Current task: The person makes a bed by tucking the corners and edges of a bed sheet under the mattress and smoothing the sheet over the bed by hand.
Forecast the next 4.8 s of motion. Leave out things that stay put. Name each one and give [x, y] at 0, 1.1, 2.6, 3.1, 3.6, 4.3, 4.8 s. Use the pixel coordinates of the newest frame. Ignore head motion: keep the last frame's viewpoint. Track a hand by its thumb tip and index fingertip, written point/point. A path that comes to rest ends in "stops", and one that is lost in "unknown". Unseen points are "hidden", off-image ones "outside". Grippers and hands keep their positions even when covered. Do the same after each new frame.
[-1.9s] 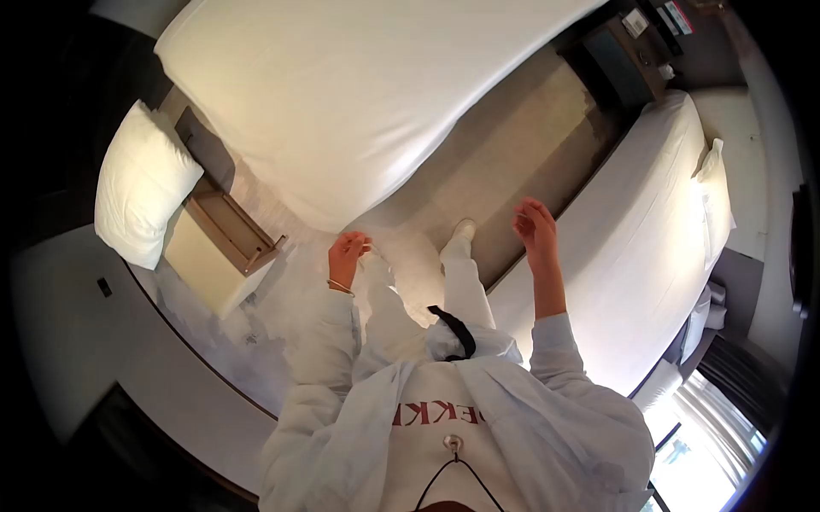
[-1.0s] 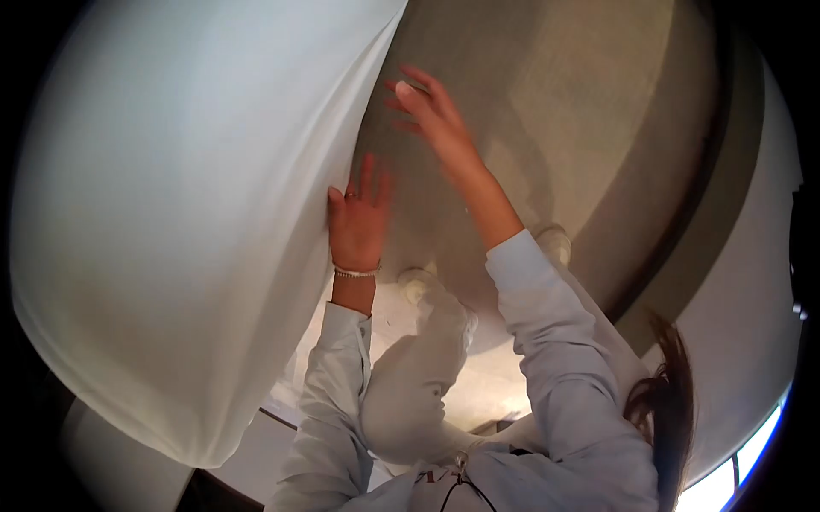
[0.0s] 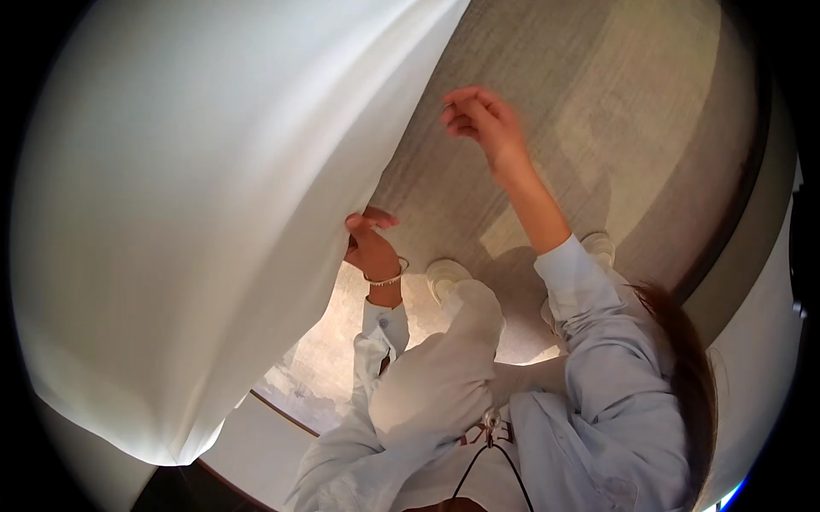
white bed sheet: [205, 186] [185, 170] [197, 168] [263, 196] [266, 197] [195, 213] [198, 180]
left hand: [344, 222]/[365, 214] [390, 113]/[388, 66] [374, 270]/[348, 267] [319, 277]/[299, 280] [311, 307]/[304, 307] [325, 223]/[287, 224] [327, 216]/[284, 218]
right hand: [468, 95]/[451, 99] [437, 42]/[366, 13] [453, 98]/[437, 72] [448, 179]/[401, 181] [392, 242]/[365, 245] [338, 189]/[320, 183] [333, 185]/[315, 182]

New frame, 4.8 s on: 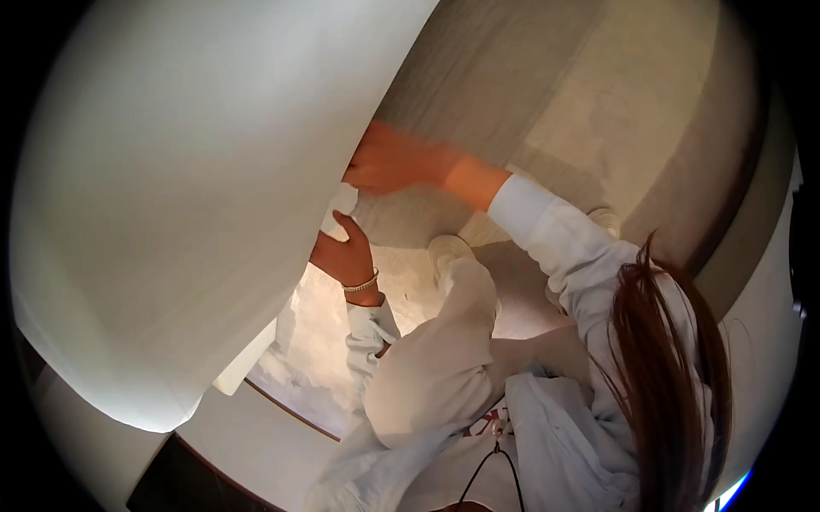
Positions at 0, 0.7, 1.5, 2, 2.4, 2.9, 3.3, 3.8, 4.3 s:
white bed sheet: [205, 166] [202, 159] [213, 194] [175, 210] [189, 243] [223, 254] [211, 273] [211, 279] [226, 273]
left hand: [343, 209]/[296, 208] [361, 222]/[338, 207] [357, 215]/[338, 209] [286, 242]/[272, 242] [271, 278]/[259, 282] [286, 281]/[276, 285] [359, 279]/[337, 276] [320, 267]/[317, 263] [293, 294]/[291, 293]
right hand: [353, 175]/[333, 170] [374, 217]/[349, 215] [347, 207]/[351, 201] [329, 193]/[311, 162] [342, 256]/[311, 252] [348, 251]/[338, 246] [327, 261]/[322, 255] [397, 288]/[365, 292] [348, 283]/[323, 283]

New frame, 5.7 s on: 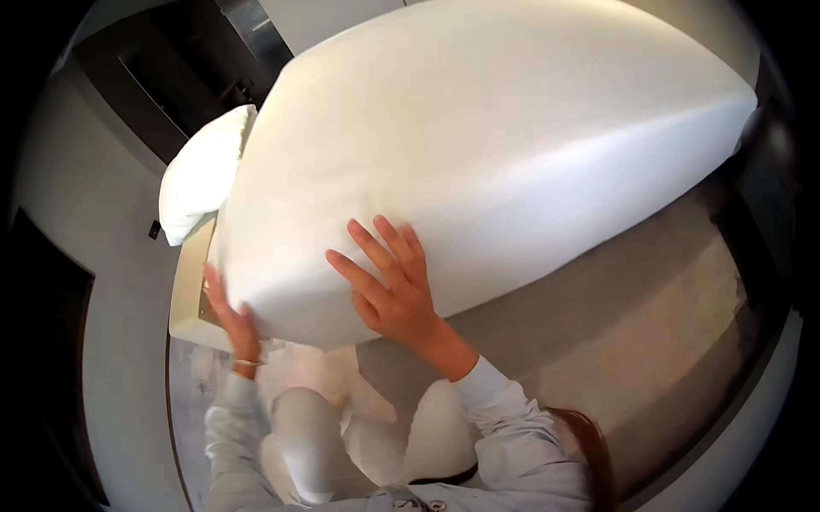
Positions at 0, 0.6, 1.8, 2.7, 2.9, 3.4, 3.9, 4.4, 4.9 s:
white bed sheet: [468, 160] [468, 160] [497, 171] [458, 202] [476, 188] [498, 183] [459, 158] [480, 158] [479, 156]
left hand: [236, 293]/[209, 267] [280, 314]/[248, 285] [286, 236]/[305, 232] [295, 380]/[302, 379] [331, 401]/[338, 400] [299, 290]/[323, 288] [290, 377]/[286, 360] [270, 292]/[283, 288] [246, 283]/[262, 280]
right hand: [368, 282]/[339, 261] [317, 270]/[332, 236] [297, 367]/[295, 369] [275, 360]/[268, 363] [271, 367]/[264, 368] [282, 370]/[273, 372] [234, 334]/[235, 316] [264, 324]/[261, 325] [236, 306]/[240, 313]

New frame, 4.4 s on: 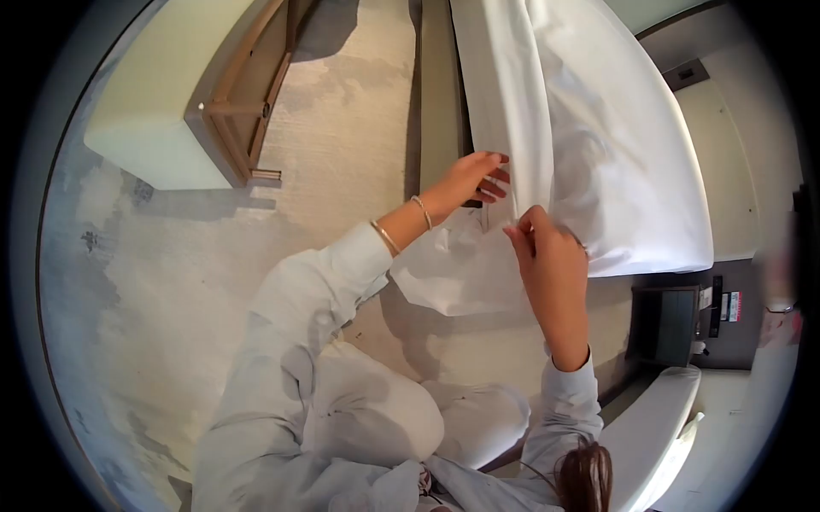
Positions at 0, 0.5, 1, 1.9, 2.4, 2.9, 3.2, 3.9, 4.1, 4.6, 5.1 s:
white bed sheet: [596, 154] [590, 153] [615, 151] [594, 162] [595, 166] [589, 180] [594, 185] [599, 174] [609, 181] [617, 178] [612, 190]
left hand: [498, 162]/[506, 167] [528, 143]/[553, 163] [535, 107]/[543, 116] [530, 264]/[534, 233] [490, 314]/[504, 309] [488, 256]/[483, 222] [516, 275]/[517, 240] [583, 141]/[589, 161] [598, 196]/[595, 206] [603, 162]/[584, 163] [600, 168]/[600, 173]
right hand: [526, 232]/[542, 239] [609, 225]/[612, 243] [598, 234]/[606, 246] [594, 225]/[595, 233] [524, 254]/[543, 236] [529, 260]/[539, 233] [568, 278]/[576, 275] [635, 285]/[631, 281] [638, 288]/[638, 287] [679, 268]/[683, 297] [666, 260]/[669, 281]

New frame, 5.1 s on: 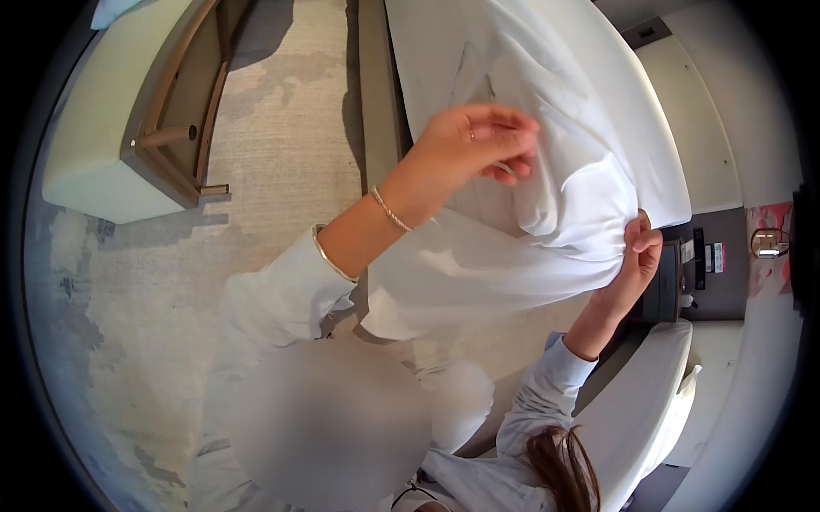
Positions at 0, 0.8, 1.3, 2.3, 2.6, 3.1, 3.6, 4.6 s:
white bed sheet: [564, 154] [599, 144] [618, 127] [616, 104] [611, 95] [496, 83] [474, 108] [469, 152]
left hand: [528, 133]/[533, 138] [566, 231]/[597, 217] [577, 174]/[583, 147] outside outside [226, 12]/[249, 26] [272, 87]/[285, 80] [327, 198]/[336, 184]
right hand: [631, 226]/[637, 249] [636, 240]/[641, 257] [631, 231]/[636, 243] [606, 273]/[603, 251] [611, 271]/[604, 249] [396, 329]/[394, 324] [360, 323]/[353, 317] [405, 289]/[410, 265]

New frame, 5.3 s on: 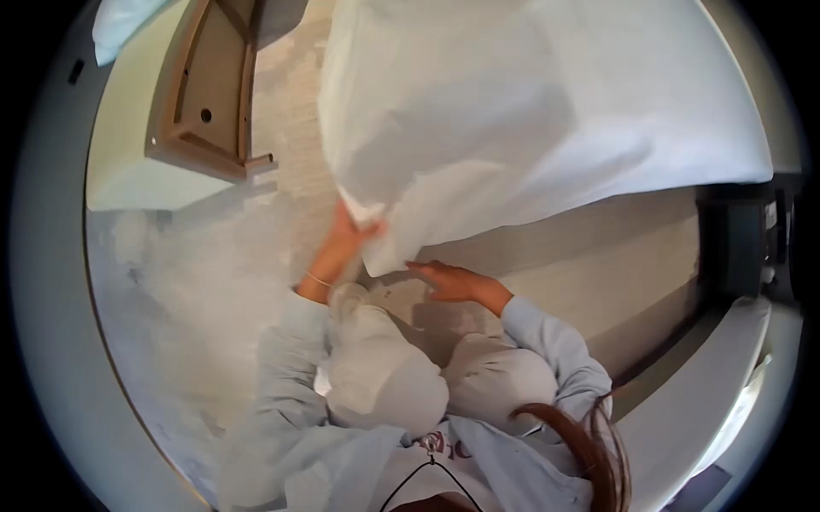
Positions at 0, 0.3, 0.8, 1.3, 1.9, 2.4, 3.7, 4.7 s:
white bed sheet: [519, 102] [514, 116] [556, 134] [535, 139] [577, 121] [549, 120] [506, 132] [507, 99]
left hand: [369, 218]/[349, 188] [291, 212]/[280, 193] [475, 233]/[475, 188] [298, 180]/[309, 182] [539, 253]/[535, 246] [513, 249]/[504, 206] [478, 237]/[465, 237] [578, 200]/[581, 207]
right hand: [434, 293]/[417, 263] [436, 266]/[439, 232] [419, 267]/[408, 226] [475, 220]/[485, 183] [547, 254]/[551, 227] [483, 263]/[493, 253] [569, 289]/[553, 268] [550, 225]/[539, 220]

